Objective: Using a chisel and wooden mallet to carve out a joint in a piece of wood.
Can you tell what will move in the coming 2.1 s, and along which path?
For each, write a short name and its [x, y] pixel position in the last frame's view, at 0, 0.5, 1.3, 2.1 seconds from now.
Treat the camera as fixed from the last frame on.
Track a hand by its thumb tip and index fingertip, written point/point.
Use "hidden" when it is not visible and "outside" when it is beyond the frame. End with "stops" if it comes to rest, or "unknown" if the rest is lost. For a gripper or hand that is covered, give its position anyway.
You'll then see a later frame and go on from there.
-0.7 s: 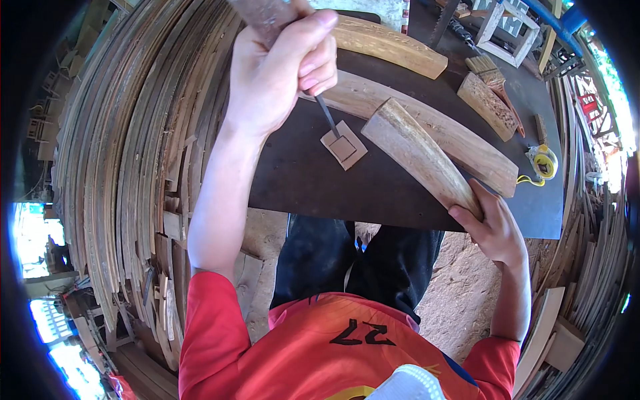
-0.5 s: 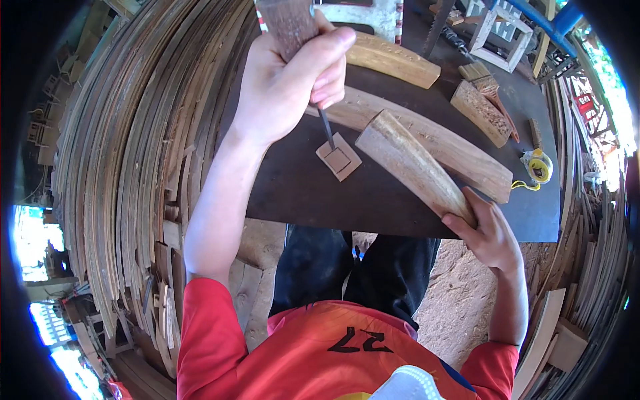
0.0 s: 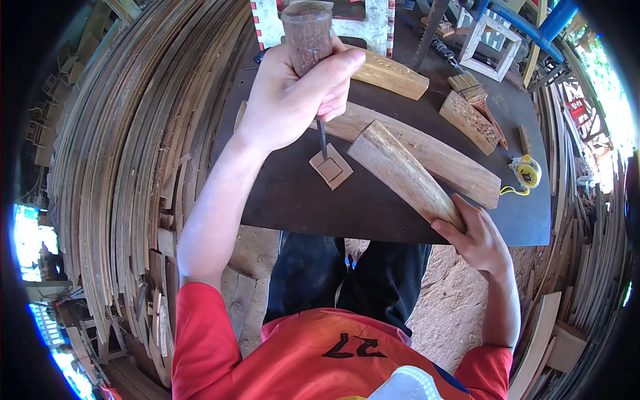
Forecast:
wooden-handled chisel: [315, 88] [315, 84] [323, 87] [386, 98]
left hand: [353, 56]/[352, 70] [351, 50]/[345, 66] [360, 48]/[341, 72] [442, 94]/[415, 104]
right hand: [434, 231]/[455, 195] [435, 226]/[454, 211] [436, 228]/[452, 199] [437, 227]/[453, 200]

